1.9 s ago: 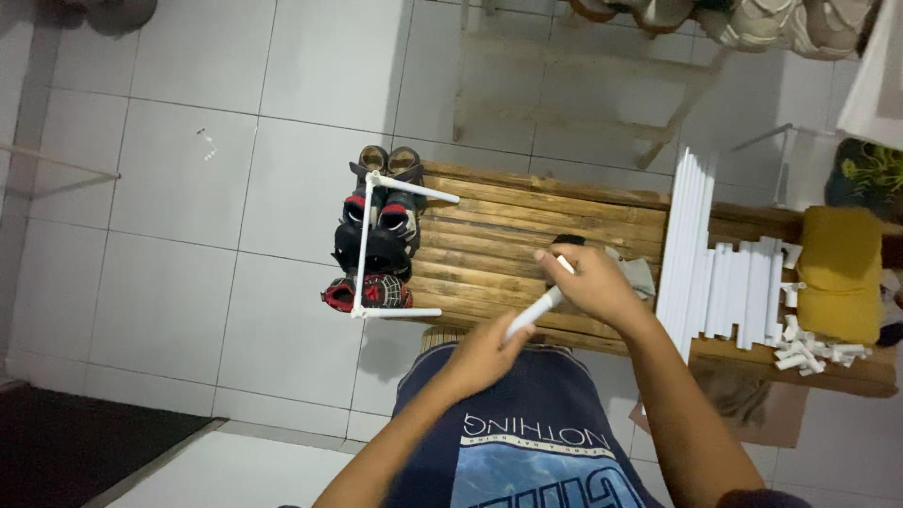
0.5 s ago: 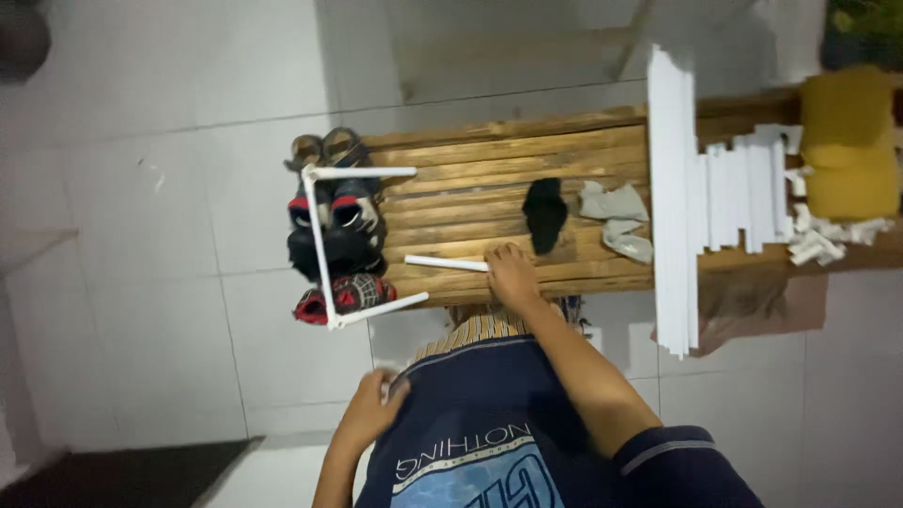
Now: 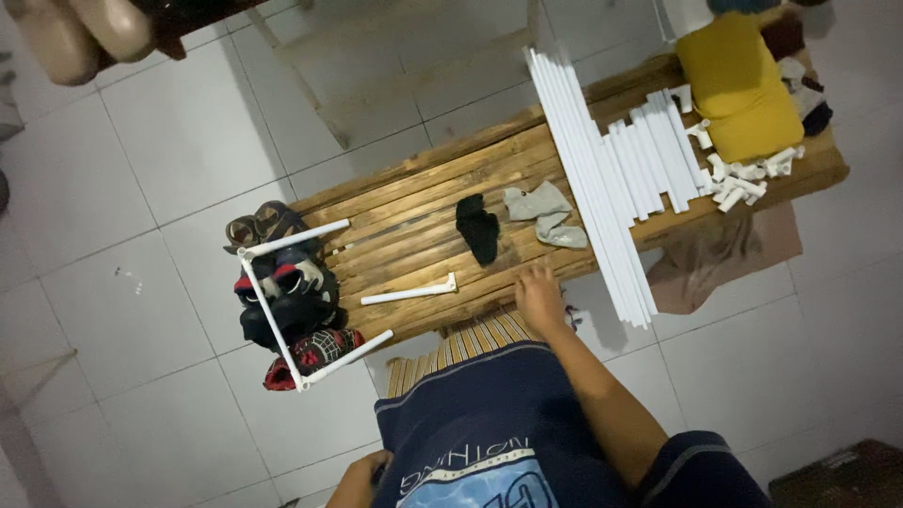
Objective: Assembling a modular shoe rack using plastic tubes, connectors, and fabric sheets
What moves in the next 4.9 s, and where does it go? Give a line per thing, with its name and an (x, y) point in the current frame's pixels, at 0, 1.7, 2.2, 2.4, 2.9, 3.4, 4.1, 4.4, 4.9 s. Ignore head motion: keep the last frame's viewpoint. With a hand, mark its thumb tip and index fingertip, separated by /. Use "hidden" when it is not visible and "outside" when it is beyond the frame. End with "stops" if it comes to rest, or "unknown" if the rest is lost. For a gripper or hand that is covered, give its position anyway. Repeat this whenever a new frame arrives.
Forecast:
short white tube with connector: (409, 294) (409, 294) (409, 294) (409, 294) (409, 294) (409, 294) (410, 293) (408, 295) (469, 242)
medium white plastic tube: (684, 141) (684, 141) (684, 141) (684, 141) (685, 139) (713, 146) (692, 155) (666, 185) (553, 202)
right hand: (517, 282)/(513, 277) (665, 210)/(675, 204) (678, 201)/(678, 204) (675, 201)/(678, 204) (682, 201)/(683, 197) (713, 216)/(717, 215) (706, 228)/(687, 215) (664, 245)/(656, 228) (601, 233)/(583, 210)

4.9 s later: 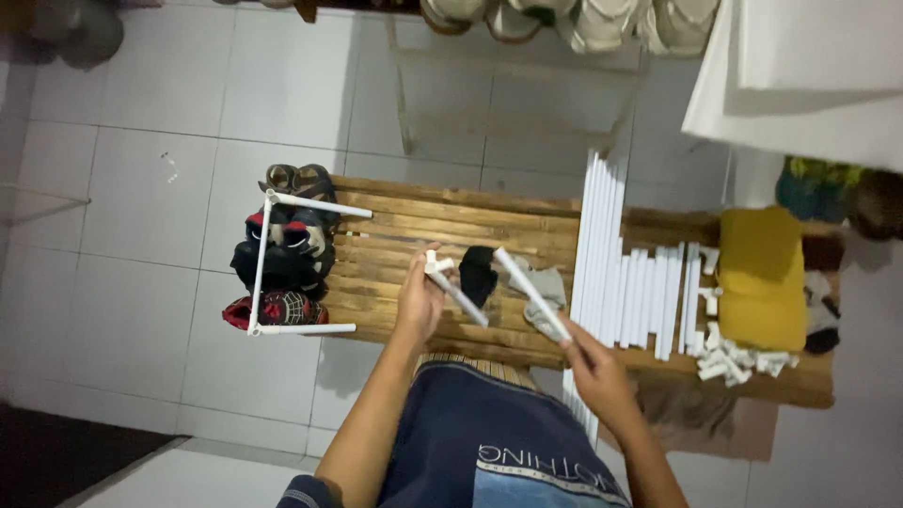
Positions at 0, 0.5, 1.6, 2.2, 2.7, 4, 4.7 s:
short white tube with connector: (454, 292) (460, 310) hidden (416, 299) (415, 277) hidden hidden
medium white plastic tube: (533, 296) (507, 301) (506, 316) (473, 304) (465, 301) (483, 305) (488, 303)
left hand: (421, 256)/(437, 244) (448, 236)/(465, 243) (456, 267)/(457, 265) (487, 306)/(485, 302) (472, 296)/(469, 294) (484, 301)/(483, 300) (488, 300)/(489, 301)
right hand: (565, 344)/(559, 316) (559, 357)/(547, 319) (536, 344)/(523, 320) (496, 331)/(488, 310) (580, 343)/(575, 335) (700, 352)/(719, 354) (713, 359)/(727, 361)

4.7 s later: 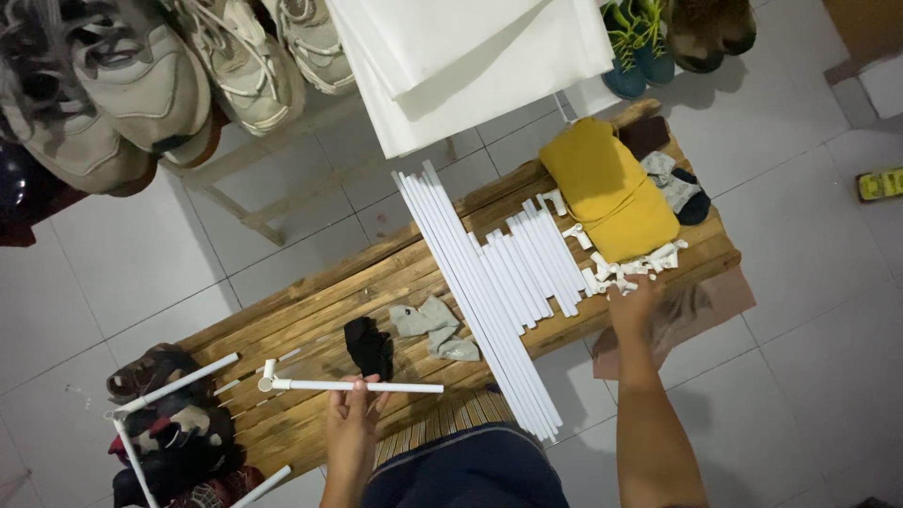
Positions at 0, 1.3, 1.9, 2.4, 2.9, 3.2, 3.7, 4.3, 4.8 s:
short white tube with connector: hidden hidden hidden (225, 434) (222, 384) (245, 362) (256, 381) (308, 361) (330, 353)
medium white plastic tube: (361, 385) (331, 393) (324, 405) (316, 415) (291, 429) (299, 444) (293, 446) (324, 414) (311, 432)
white plastic corner connector: (625, 285) (457, 384) (445, 412) (434, 440) (386, 490) outside (387, 498) (398, 473) (368, 500)
left hand: (357, 385)/(361, 383) (322, 385)/(327, 380) (311, 391)/(316, 384) (302, 394)/(312, 385) (241, 386)/(261, 379) (261, 371)/(273, 386) (276, 397)/(290, 407) (321, 400)/(334, 408) (308, 415)/(314, 423)
right hand: (613, 283)/(623, 278) (451, 388)/(454, 371) (437, 425)/(433, 414) (412, 446)/(409, 450) (361, 494)/(359, 483) outside (340, 506)/outside (395, 429)/(382, 432) (540, 328)/(539, 325)

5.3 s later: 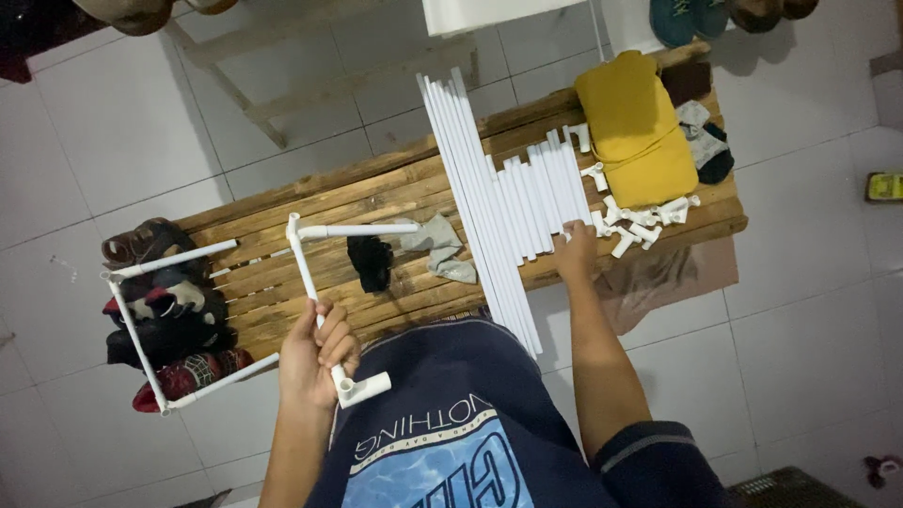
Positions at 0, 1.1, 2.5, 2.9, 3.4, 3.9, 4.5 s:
short white tube with connector: (360, 229) (351, 235) (290, 217) (299, 197) (257, 225) (250, 262) hidden
medium white plastic tube: (317, 309) (318, 310) (266, 306) (278, 299) (279, 301) (282, 324) (315, 317)
white plastic corner connector: (360, 388) (364, 384) (310, 402) (323, 407) (337, 385) (340, 399) (380, 384)
short white plastic tube: hidden hidden (372, 395) (395, 398) (373, 359) (359, 378) (376, 363)
left hand: (314, 300)/(320, 309) (312, 300)/(319, 308) (266, 294)/(277, 320) (270, 294)/(288, 322) (280, 296)/(298, 309) (281, 319)/(300, 330) (315, 321)/(335, 313)
right hand: (562, 235)/(567, 227) (546, 234)/(556, 223) (434, 397)/(392, 378) (425, 409)/(394, 385) (420, 325)/(422, 302) (477, 276)/(489, 267) (485, 269)/(496, 262)

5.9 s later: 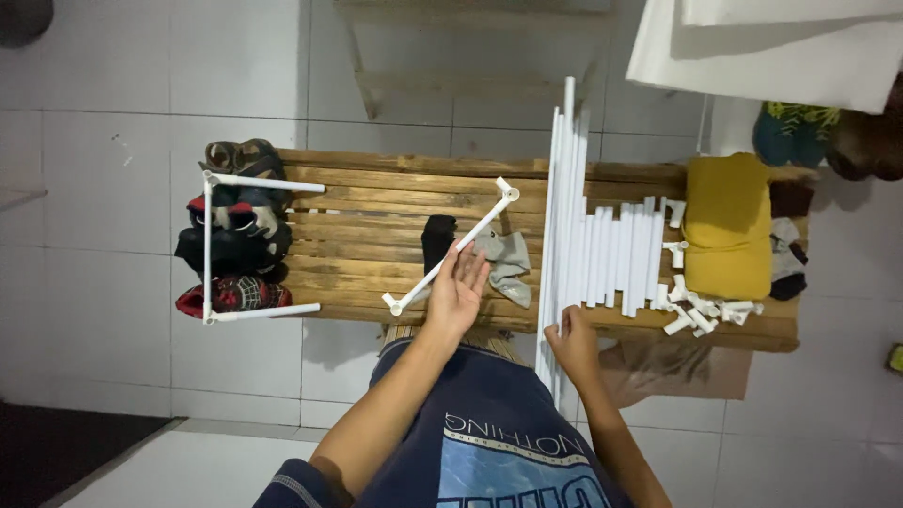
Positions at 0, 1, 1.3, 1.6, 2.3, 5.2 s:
medium white plastic tube: (453, 251) (523, 277) (549, 258) (573, 282) stops
white plastic corner connector: (394, 305) (485, 326) (535, 322) (563, 323) stops
short white plastic tube: hidden (457, 303) (484, 302) (510, 319) stops
long white plastic tube: (563, 240) (540, 176) (550, 186) (539, 211) (548, 215) (816, 308)
left hand: (455, 248)/(460, 241) (537, 302)/(542, 306) (501, 322)/(518, 326) (439, 314)/(460, 310) (364, 311)/(379, 305) (11, 225)/outside
right hand: (554, 323)/(563, 321) (540, 260)/(549, 257) (564, 252)/(581, 231) (566, 257)/(569, 244) (564, 255)/(573, 254) (818, 333)/(808, 324)

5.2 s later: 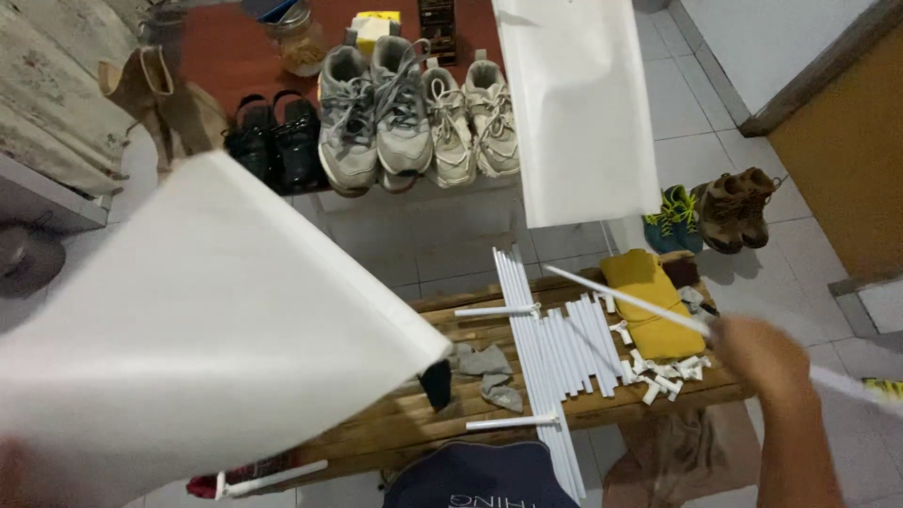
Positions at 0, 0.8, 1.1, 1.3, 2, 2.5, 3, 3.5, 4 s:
long white plastic tube: (710, 332) (675, 286) (605, 284) (614, 321) (637, 410) (628, 408) (582, 385) (619, 382) (566, 378)
white fabric shelf sheet: (212, 332) (354, 370) (385, 325) (414, 312) (429, 334) (430, 320) (406, 327) (420, 350) (389, 352)
left hand: (59, 416)/(15, 403) (267, 388)/(252, 385) (319, 357)/(327, 342) (372, 327)/(371, 316) (425, 323)/(423, 313) (437, 328)/(435, 325) (479, 348)/(482, 343) (539, 371)/(555, 371) (530, 366)/(542, 365)
right hand: (718, 347)/(713, 346) (687, 295)/(684, 295) (729, 352)/(719, 341) unknown

